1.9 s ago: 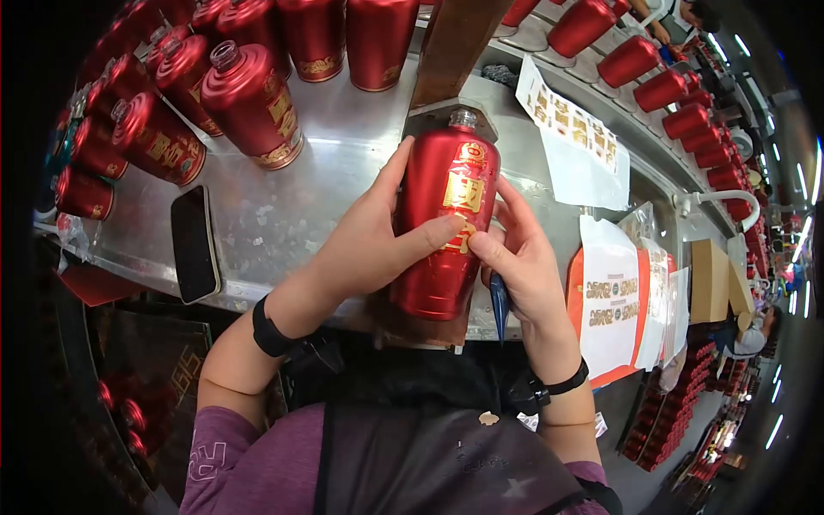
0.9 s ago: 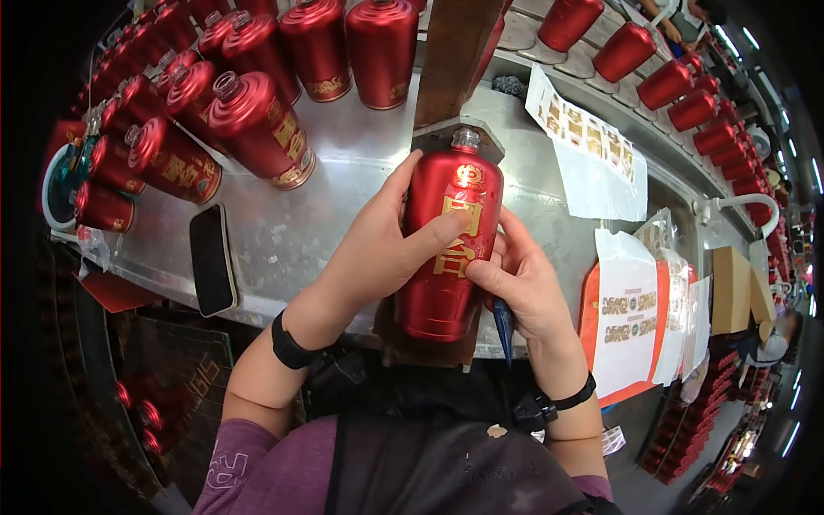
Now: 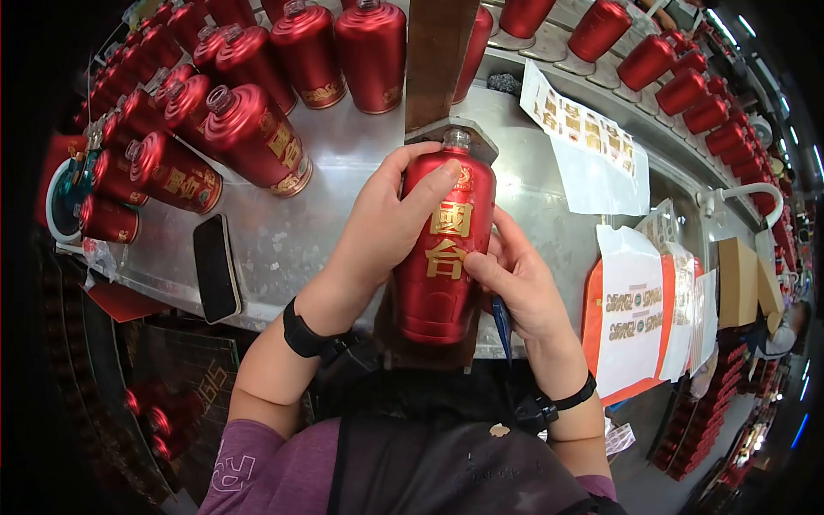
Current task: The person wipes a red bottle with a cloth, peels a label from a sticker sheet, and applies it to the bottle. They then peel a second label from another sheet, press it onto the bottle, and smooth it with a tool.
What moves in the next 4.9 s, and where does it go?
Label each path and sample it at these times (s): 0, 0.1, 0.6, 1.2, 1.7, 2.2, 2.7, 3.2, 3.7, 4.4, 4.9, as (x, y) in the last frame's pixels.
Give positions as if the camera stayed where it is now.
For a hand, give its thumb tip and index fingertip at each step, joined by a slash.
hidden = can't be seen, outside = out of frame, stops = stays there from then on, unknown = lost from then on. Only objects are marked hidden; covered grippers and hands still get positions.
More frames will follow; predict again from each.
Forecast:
blue scraper card: (502, 324) (502, 325) (500, 330) (506, 325) (503, 326) (510, 321) (507, 321) (505, 318) (544, 233) (531, 170) (498, 145)
left hand: (451, 164)/(447, 154) (452, 163)/(448, 154) (459, 225)/(417, 162) (423, 201)/(419, 165) (444, 253)/(418, 175) (440, 248)/(414, 172) (446, 258)/(419, 173) (415, 222)/(413, 171) (425, 194)/(411, 159) (444, 178)/(432, 150) (454, 179)/(439, 151)
right hand: (464, 260)/(472, 198) (465, 260)/(472, 198) (461, 272)/(474, 199) (467, 268)/(477, 202) (461, 268)/(472, 197) (467, 267)/(476, 200) (464, 265)/(472, 198) (461, 261)/(467, 197) (542, 155)/(499, 169) (530, 168)/(528, 129) (492, 138)/(488, 120)

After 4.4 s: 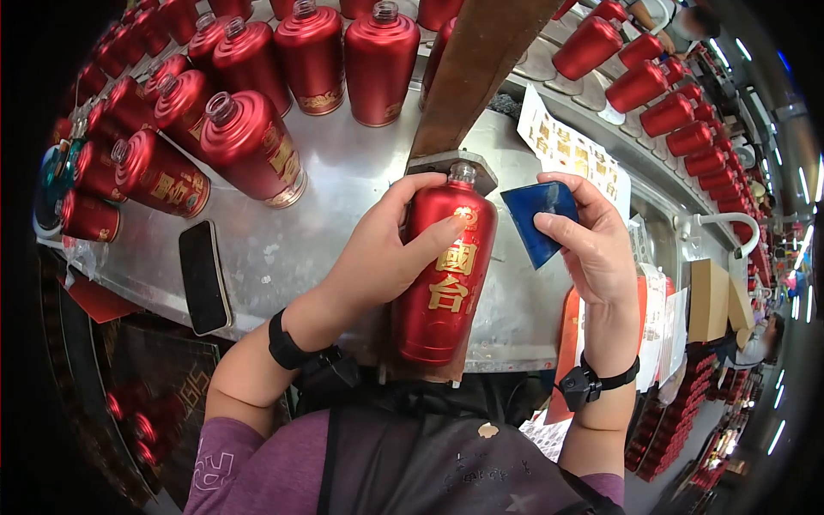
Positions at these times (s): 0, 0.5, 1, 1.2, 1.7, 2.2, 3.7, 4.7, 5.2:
blue scraper card: (539, 219) (518, 199) (495, 193) (493, 179) (509, 178) (495, 188) (499, 218) (652, 167) (663, 174)
left hand: (461, 223)/(445, 185) (470, 223)/(451, 186) (466, 223)/(449, 185) (466, 224)/(446, 186) (459, 227)/(444, 183) (463, 232)/(442, 183) (433, 364)/(403, 223) (557, 408)/(576, 357) (579, 413)/(573, 378)
right hand: (541, 219)/(541, 176) (515, 194)/(510, 171) (483, 194)/(491, 171) (484, 182)/(498, 158) (486, 177)/(497, 160) (478, 182)/(490, 162) (492, 258)/(478, 227) (691, 151)/(684, 123) (665, 167)/(670, 151)

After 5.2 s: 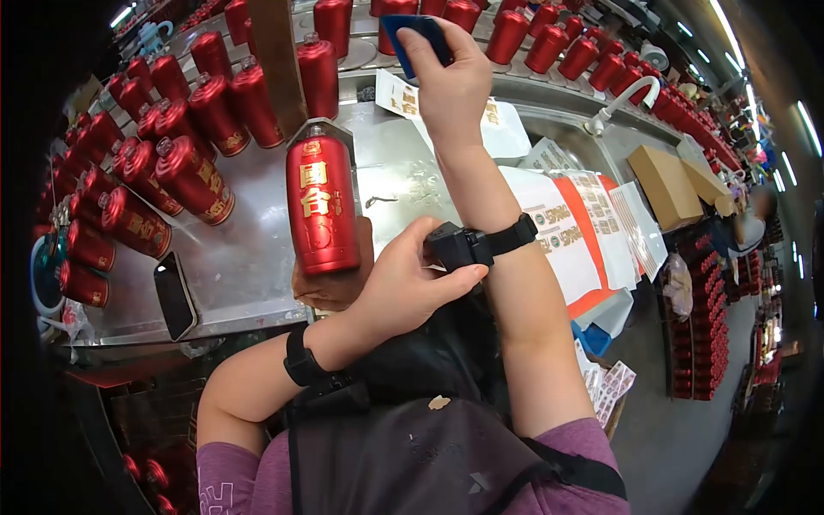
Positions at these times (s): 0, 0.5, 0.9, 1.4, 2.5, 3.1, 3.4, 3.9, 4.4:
blue scraper card: (415, 41) (336, 85) (424, 52) (389, 98) (424, 105) (363, 83) (386, 93) (416, 147) (355, 126)
left hand: (481, 273)/(464, 246) (456, 250)/(458, 225) (461, 269)/(453, 226) (452, 275)/(452, 253) (468, 263)/(454, 236) (458, 261)/(469, 257) (452, 277)/(459, 263) (332, 299)/(355, 245) (324, 230)/(281, 170)
right hand: (403, 35)/(413, 26) (359, 88)/(349, 80) (425, 32)/(425, 33) (395, 102)/(404, 85) (431, 86)/(430, 87) (373, 92)/(372, 77) (386, 76)/(386, 76) (407, 138)/(410, 131) (351, 139)/(346, 126)

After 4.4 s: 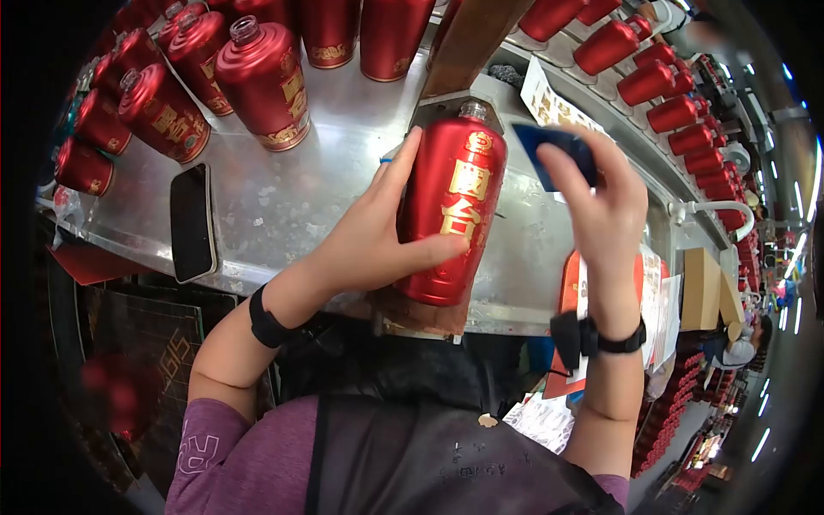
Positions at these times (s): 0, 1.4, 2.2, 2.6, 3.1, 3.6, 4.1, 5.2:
blue scraper card: (555, 156) (512, 122) (465, 231) (544, 148) (634, 301) (626, 338) (628, 337) (634, 285)
gold dragon label with green seal: (642, 343) (642, 343) (642, 343) (642, 343) (642, 343) (642, 343) (642, 343) (623, 291)
left hand: (460, 259)/(410, 136) (443, 298)/(407, 144) (443, 298)/(406, 146) (444, 293)/(408, 150) (452, 286)/(476, 215) (446, 290)/(455, 227) (421, 291)/(434, 229) (421, 281)/(430, 222)
right hand: (542, 168)/(542, 146) (494, 155)/(489, 131) (491, 232)/(474, 207) (511, 189)/(508, 162) (639, 301)/(645, 270) (626, 310)/(632, 315) (621, 312)/(627, 314) (619, 265)/(622, 240)

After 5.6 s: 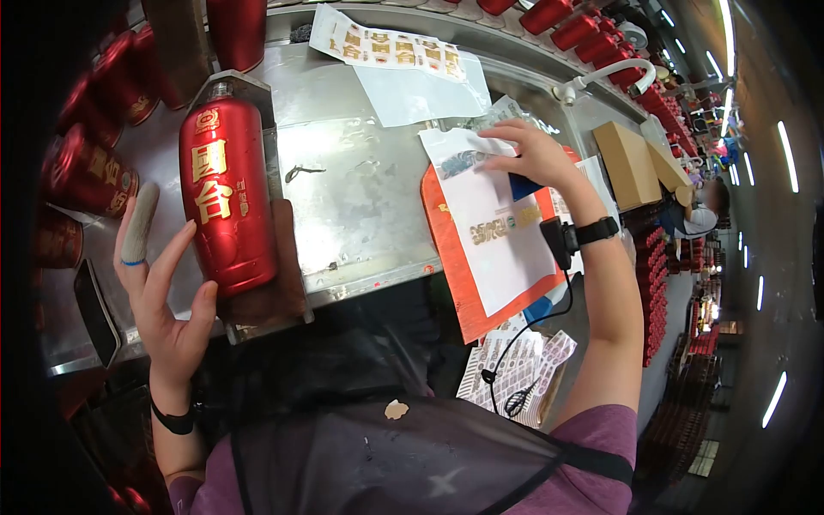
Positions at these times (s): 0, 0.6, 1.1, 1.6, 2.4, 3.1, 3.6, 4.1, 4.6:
blue scraper card: (524, 184) (482, 361) (498, 373) (395, 352) (354, 294) (361, 298) (352, 290) (349, 281) (326, 288)
gold dragon label with green seal: (463, 162) (374, 300) (382, 324) (265, 298) (246, 244) (249, 242) stops
left hand: (209, 278)/(186, 220) (283, 268)/(332, 226) (309, 291)/(353, 254) (203, 326)/(190, 275) (176, 257)/(169, 217) (179, 254)/(171, 216) (176, 251)/(170, 215) (178, 244)/(169, 210) (214, 237)/(190, 185)
right hand: (492, 163)/(485, 141) (434, 344)/(396, 334) (450, 346)/(413, 355) (324, 314)/(295, 288) (299, 236)/(299, 240) (304, 235)/(305, 234) (301, 233)/(300, 233) (298, 229)/(298, 233) (269, 229)/(284, 168)

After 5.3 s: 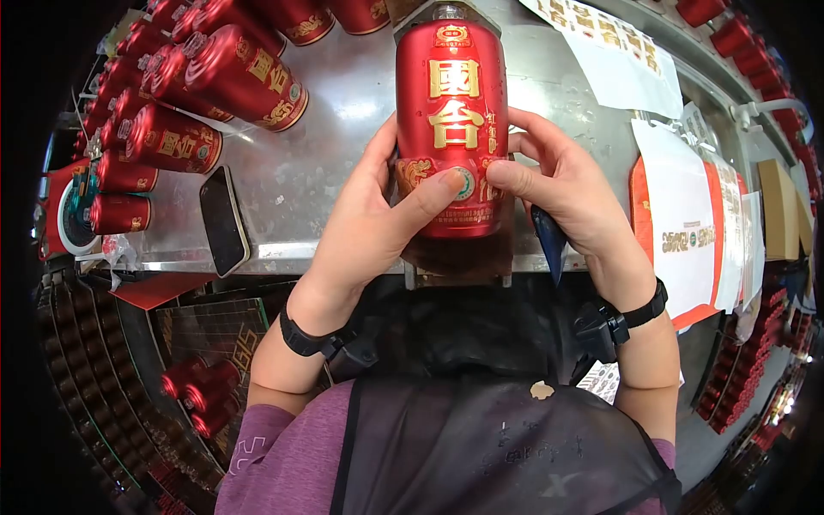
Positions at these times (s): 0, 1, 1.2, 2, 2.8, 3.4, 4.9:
blue scraper card: (547, 241) (548, 254) (558, 257) (540, 263) (542, 262) (525, 184) (542, 160)
gold dragon label with green seal: (458, 184) (457, 183) (443, 185) (446, 183) (444, 183) (435, 183) (445, 182)
left hand: (460, 172)/(435, 110) (475, 249)/(386, 104) (469, 247)/(386, 105) (441, 171)/(428, 109) (436, 169)/(431, 115) (454, 232)/(385, 93) (446, 223)/(386, 104)
right hand: (488, 167)/(490, 115) (494, 177)/(495, 117) (505, 182)/(502, 123) (491, 178)/(498, 123) (499, 171)/(495, 125) (528, 188)/(523, 155) (538, 155)/(531, 118)

